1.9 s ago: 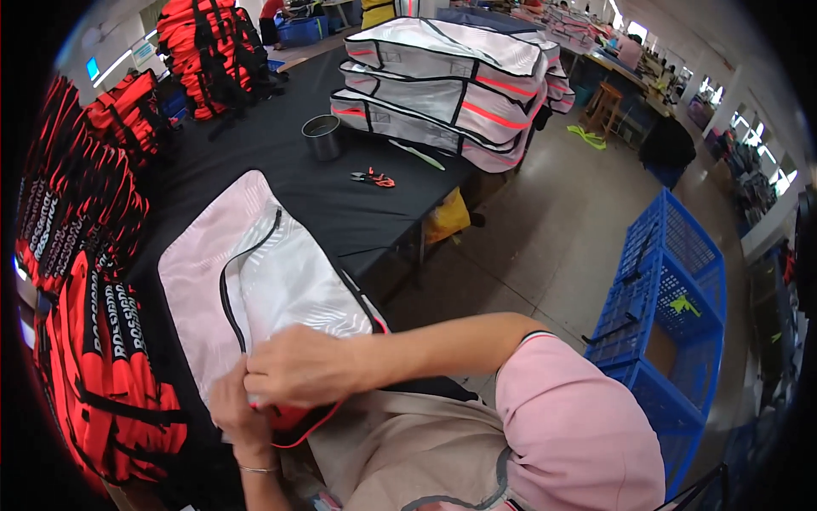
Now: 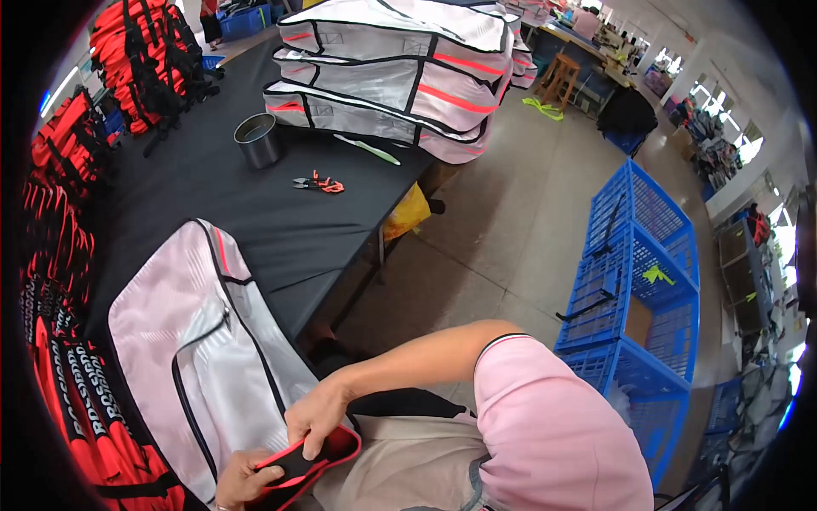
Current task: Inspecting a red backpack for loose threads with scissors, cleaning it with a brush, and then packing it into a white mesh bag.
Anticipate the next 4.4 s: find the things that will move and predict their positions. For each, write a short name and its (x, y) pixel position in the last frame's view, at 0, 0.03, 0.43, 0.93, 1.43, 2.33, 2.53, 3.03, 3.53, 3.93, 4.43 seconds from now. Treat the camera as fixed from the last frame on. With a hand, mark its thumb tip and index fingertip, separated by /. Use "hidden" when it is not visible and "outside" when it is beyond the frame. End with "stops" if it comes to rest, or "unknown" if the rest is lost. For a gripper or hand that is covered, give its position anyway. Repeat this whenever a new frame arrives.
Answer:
inside-out red backpack with white lining: (223, 370) (227, 371) (225, 372) (223, 385) (206, 376) (180, 420) (197, 410) (220, 400) (236, 383) (241, 390) (234, 385)
left hand: (285, 469)/(283, 463) (286, 467)/(285, 461) (278, 460)/(266, 433) (279, 458)/(262, 441) (154, 462)/(134, 449) (188, 449)/(174, 443) (227, 463)/(219, 453) (270, 463)/(252, 426) (323, 460)/(314, 445) (311, 469)/(303, 448) (248, 484)/(241, 450)
right hand: (308, 457)/(315, 451) (306, 459)/(318, 455) (228, 397)/(243, 385) (229, 339)/(235, 328) (175, 442)/(170, 430) (196, 417)/(167, 423) (244, 424)/(223, 428) (213, 405)/(248, 403) (220, 410)/(245, 388) (224, 409)/(252, 384) (285, 352)/(302, 325)

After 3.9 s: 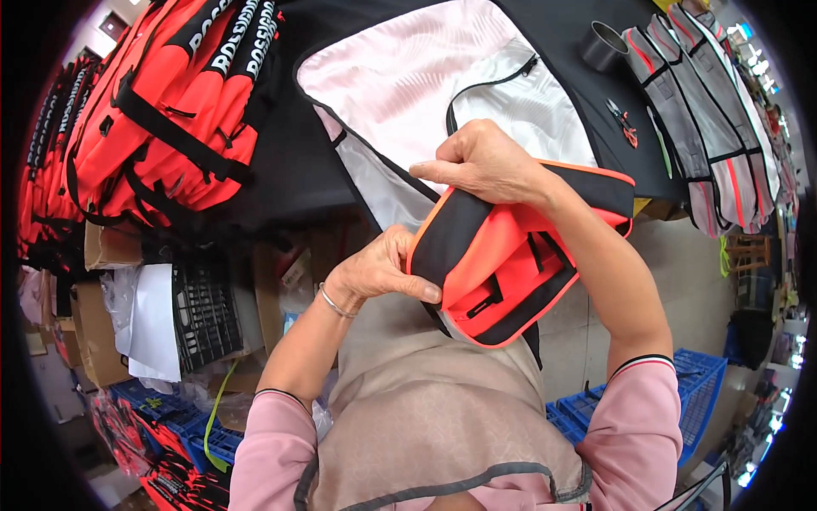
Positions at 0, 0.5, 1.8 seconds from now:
inside-out red backpack with white lining: (466, 172) (464, 162) (493, 151)
left hand: (437, 297)/(450, 273) (348, 252)/(372, 215) (410, 202)/(490, 162)
right hand: (419, 168)/(477, 179) (545, 191)/(564, 190) (558, 60)/(547, 89)

